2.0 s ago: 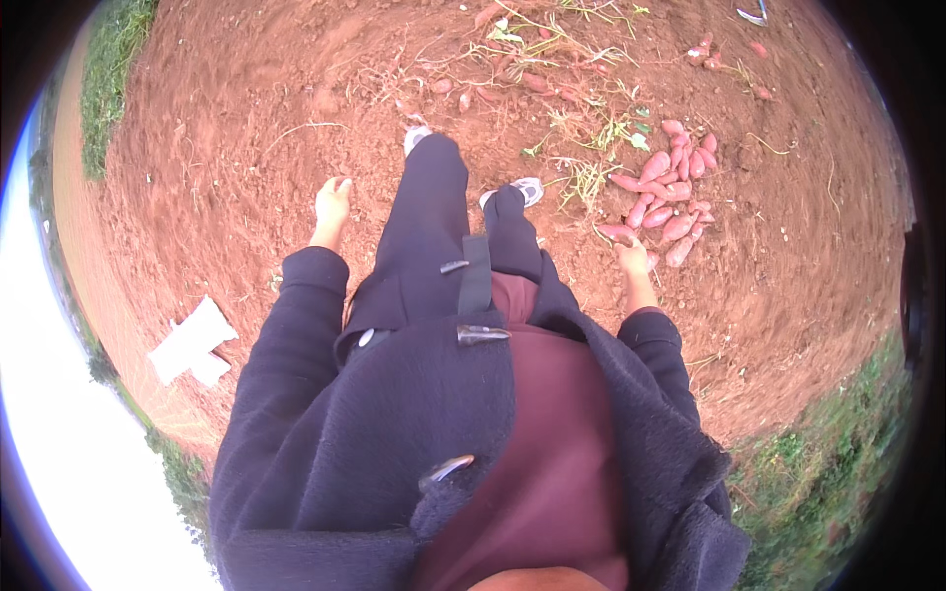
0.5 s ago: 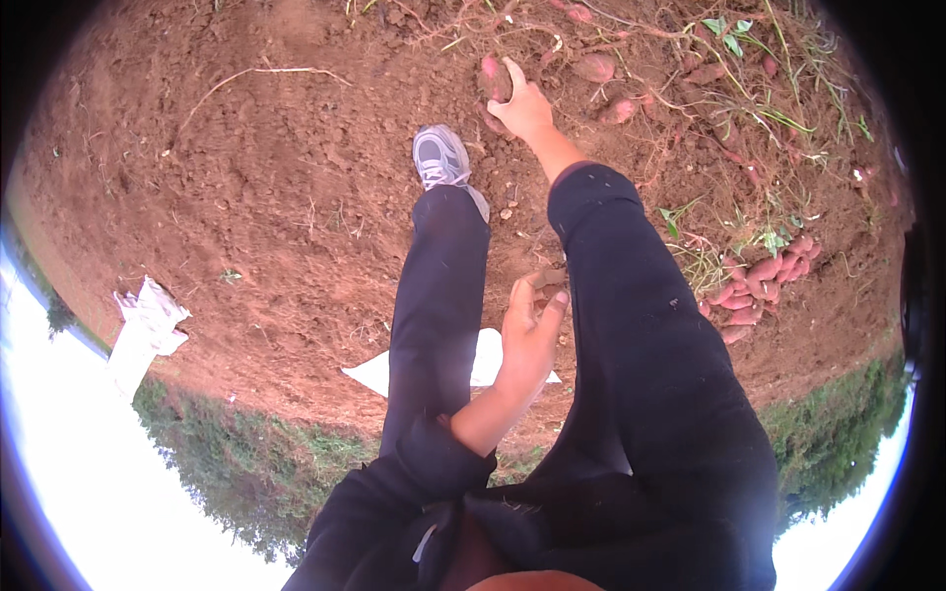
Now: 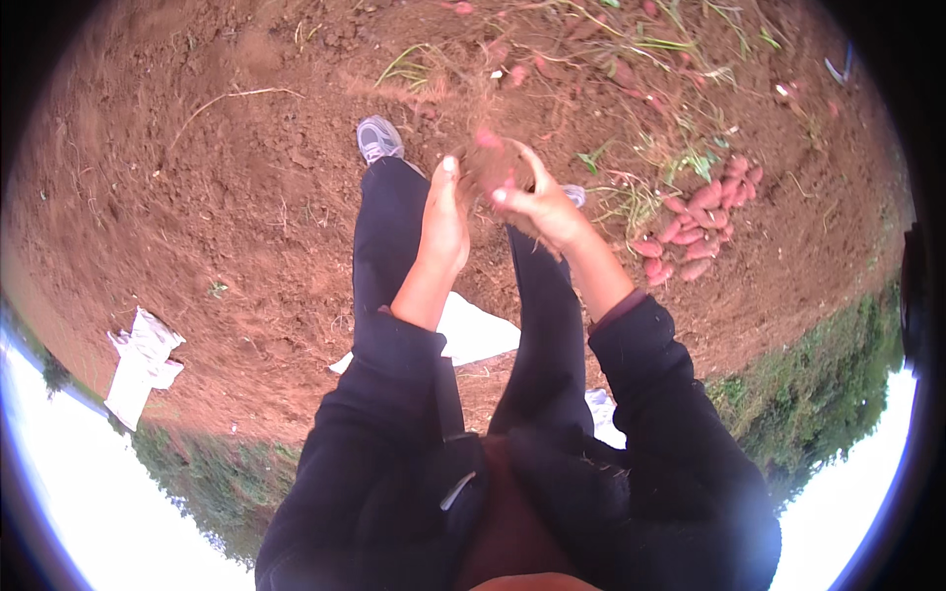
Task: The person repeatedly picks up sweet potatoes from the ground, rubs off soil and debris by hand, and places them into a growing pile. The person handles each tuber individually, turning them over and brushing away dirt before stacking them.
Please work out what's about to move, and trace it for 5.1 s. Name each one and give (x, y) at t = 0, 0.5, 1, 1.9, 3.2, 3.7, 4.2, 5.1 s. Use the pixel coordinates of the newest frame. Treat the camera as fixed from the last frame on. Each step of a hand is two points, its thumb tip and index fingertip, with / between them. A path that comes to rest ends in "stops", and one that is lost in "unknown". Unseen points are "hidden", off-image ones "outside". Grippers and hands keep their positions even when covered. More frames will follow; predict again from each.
plump tapered sweet potato: (492, 165) (651, 349) (746, 509) (780, 571) (807, 530) (810, 561) (814, 544) (847, 492)
left hand: (452, 158)/(468, 146) (634, 298)/(647, 252) (820, 505)/(822, 453) unknown
right hand: (491, 191)/(504, 141) (641, 417)/(694, 324) (780, 527)/(816, 486) (754, 583)/(838, 523) (744, 579)/(824, 516) (788, 570)/(783, 557) (764, 571)/(780, 546) (850, 503)/(856, 482)

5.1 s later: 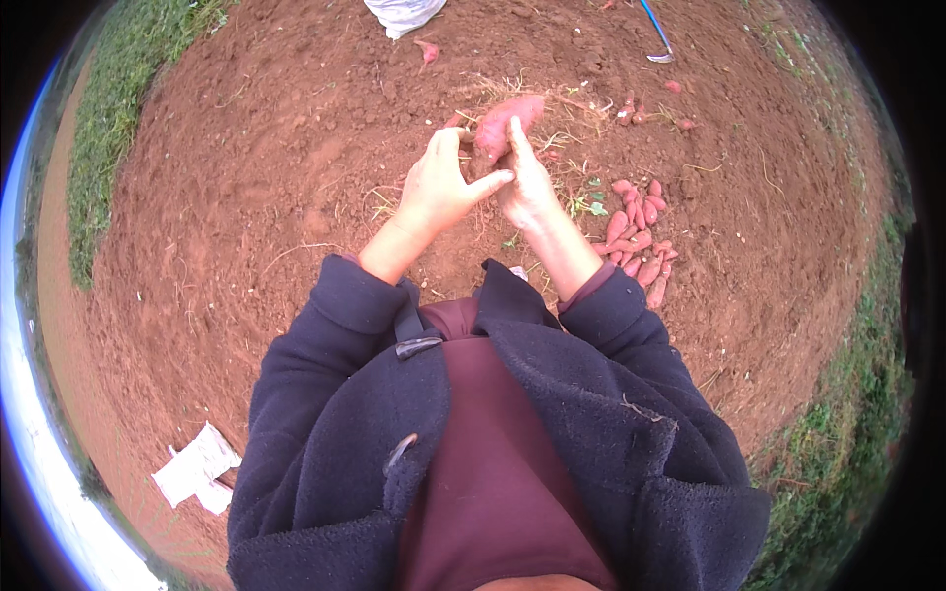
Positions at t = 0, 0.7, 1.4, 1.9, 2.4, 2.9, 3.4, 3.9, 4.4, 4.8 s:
plump tapered sweet potato: (504, 127) (506, 145) (479, 169) (477, 190) hidden hidden hidden hidden hidden hidden
left hand: (503, 175)/(464, 138) (443, 127)/(440, 119) (456, 134)/(458, 127) (460, 143)/(456, 135) (371, 122)/(377, 125) (389, 157)/(396, 162) (541, 214)/(539, 188) (542, 218)/(549, 228) (464, 186)/(469, 190) (464, 155)/(460, 153)
right hand: (517, 120)/(480, 122) (511, 133)/(483, 139) (472, 188)/(463, 180) (474, 183)/(464, 208) (627, 232)/(621, 236) (631, 250)/(621, 259) (553, 221)/(533, 226) (539, 225)/(541, 217) (487, 230)/(491, 230) (494, 206)/(496, 202)

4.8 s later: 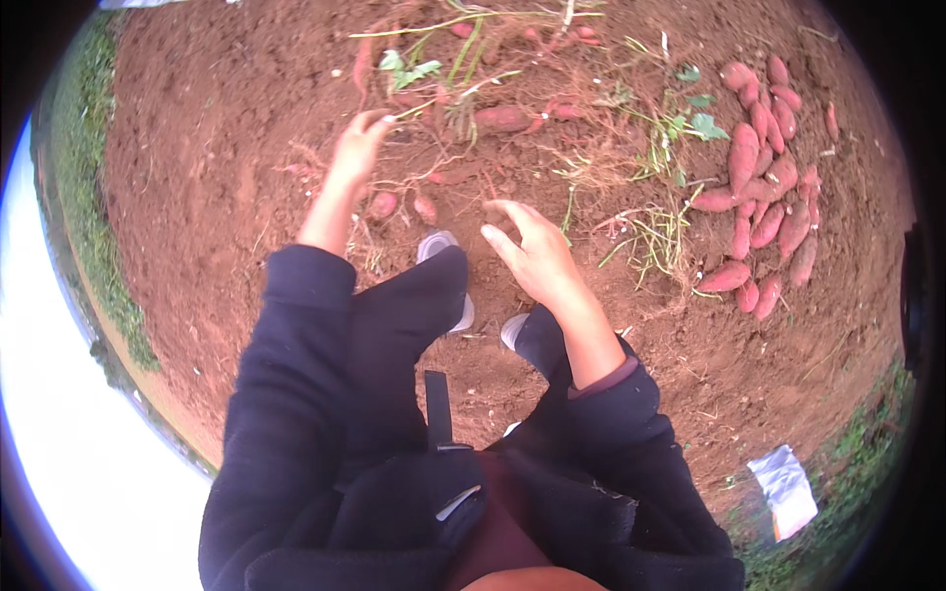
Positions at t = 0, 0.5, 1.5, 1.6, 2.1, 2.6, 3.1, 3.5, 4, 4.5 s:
large long sweet potato: (364, 66) (364, 66) (370, 51) (370, 51) (373, 45) (431, 83) (426, 81) (481, 55) (677, 176) (701, 200)
left hand: (391, 118)/(390, 112) (451, 47)/(440, 38) (358, 60)/(370, 62) (362, 59)/(371, 59) (365, 52)/(370, 54) (410, 99)/(408, 89) (430, 86)/(428, 87) (474, 105)/(472, 66) (626, 207)/(608, 121) (647, 220)/(648, 155)
right hand: (489, 232)/(495, 210) (612, 176)/(617, 151) (603, 202)/(609, 180) (600, 199)/(607, 177) (592, 194)/(598, 176) (586, 198)/(591, 175) (586, 195)/(592, 176) (593, 120)/(587, 94) (678, 130)/(704, 122) (691, 130)/(691, 121)

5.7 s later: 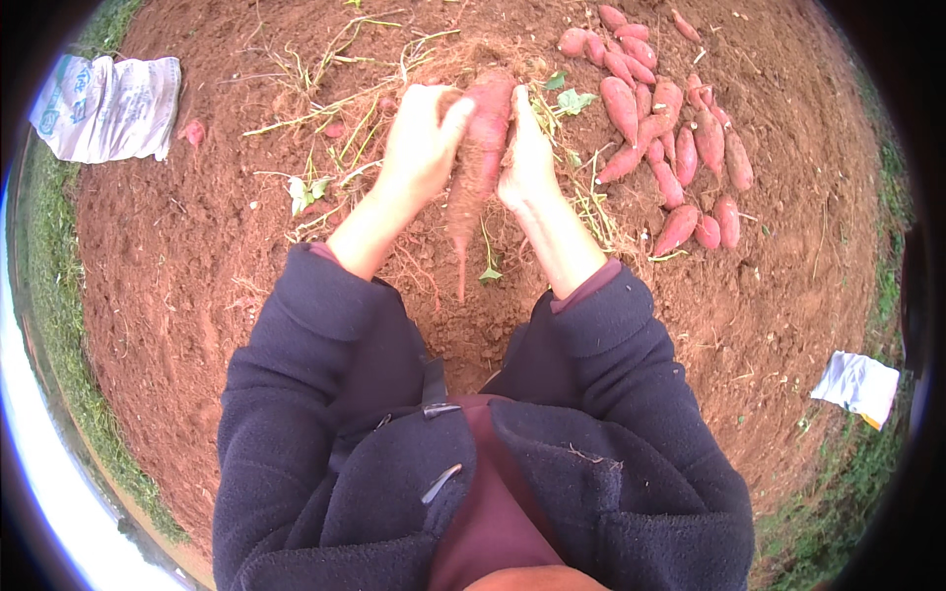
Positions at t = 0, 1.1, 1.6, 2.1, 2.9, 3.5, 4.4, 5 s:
large long sweet potato: (482, 145) (499, 135) (518, 124) (514, 129) (517, 111) (506, 118) (420, 88) (402, 117)
vine stems with root clump: hidden hidden hidden hidden hidden hidden (487, 157) (499, 210)
left hand: (474, 111)/(452, 83) (458, 112)/(451, 117) (505, 175)/(479, 125) (484, 145)/(474, 135) (497, 156)/(496, 168) (447, 171)/(448, 143) (344, 65)/(360, 67) (321, 65)/(337, 74)
right hand: (520, 88)/(487, 82) (547, 80)/(511, 78) (549, 81)/(543, 81) (557, 74)/(537, 73) (550, 74)/(540, 66) (528, 75)/(551, 75) (510, 99)/(513, 98) (468, 147)/(474, 125)

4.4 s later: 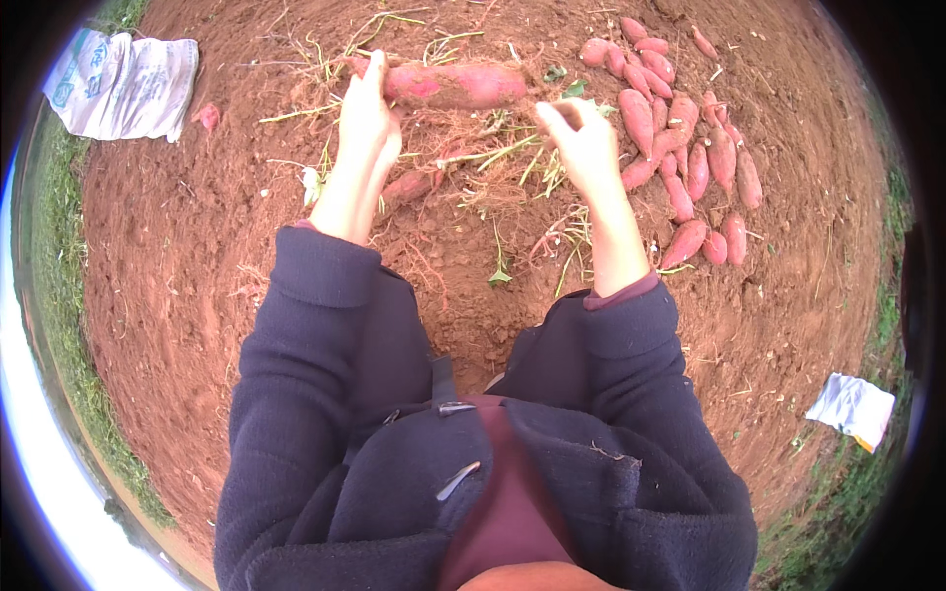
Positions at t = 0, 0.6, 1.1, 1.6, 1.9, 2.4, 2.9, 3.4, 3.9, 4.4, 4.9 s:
large long sweet potato: (446, 86) (427, 114) (425, 113) (417, 121) (384, 122) (459, 121) (459, 107) (475, 108) (488, 100) (510, 102) (510, 109)
vine stems with root clump: (506, 160) (515, 213) (500, 220) (488, 270) hidden hidden hidden hidden hidden hidden hidden
left hand: (373, 57)/(387, 60) (349, 55)/(364, 65) (354, 56)/(371, 65) (360, 55)/(375, 65) (324, 51)/(343, 59) (375, 40)/(399, 50) (446, 61)/(417, 59) (419, 50)/(419, 58) (499, 97)/(466, 64) (440, 69)/(444, 75) (471, 77)/(494, 79)
right hand: (536, 104)/(538, 103) (491, 148)/(497, 127) (491, 141)/(481, 134) (476, 196)/(461, 188) (467, 188)/(473, 172) (441, 152)/(449, 118) (441, 153)/(465, 113) (509, 128)/(454, 138) (505, 119)/(486, 100) (539, 103)/(490, 94) (551, 91)/(501, 87)

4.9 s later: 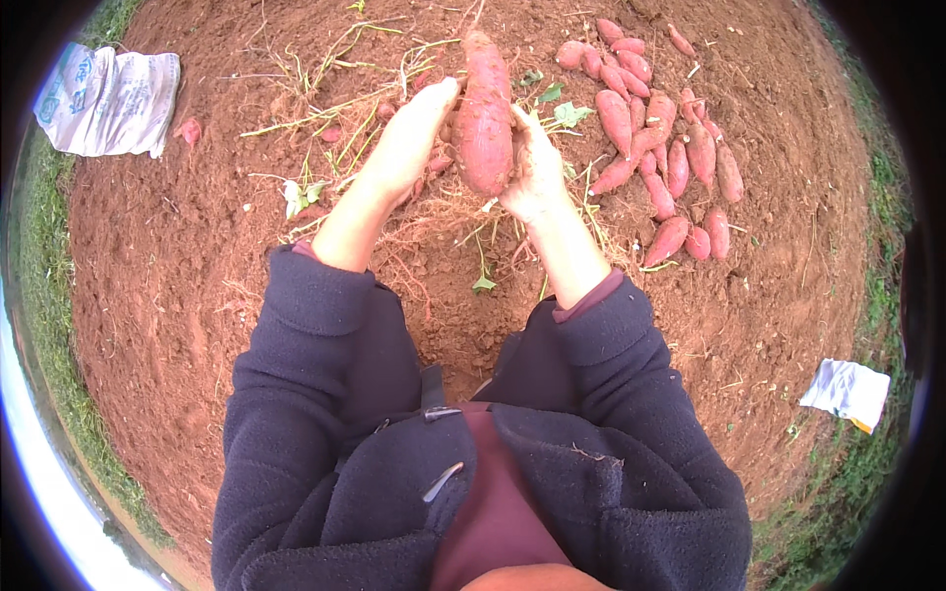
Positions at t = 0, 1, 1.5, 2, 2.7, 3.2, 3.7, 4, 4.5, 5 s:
large long sweet potato: (485, 115) (493, 117) (526, 92) (588, 87) stops
small round sweet potato: hidden hidden hidden hidden hidden (318, 313) (296, 292) (303, 232) (411, 149) (441, 134)
left hand: (446, 85)/(469, 86) (488, 157)/(478, 99) (432, 104)/(441, 108) (481, 117)/(500, 112) (268, 204)/(261, 199) (319, 320)/(304, 307) (309, 300)/(293, 282) (317, 248)/(295, 213) (413, 175)/(398, 115) (418, 130)/(418, 106)
right hand: (526, 96)/(476, 93) (519, 102)/(504, 95) (582, 95)/(551, 90) (474, 126)/(464, 102) (551, 94)/(512, 101) (514, 116)/(499, 130) (491, 127)/(482, 137) (445, 140)/(434, 142) (406, 155)/(415, 139) (453, 116)/(437, 117)

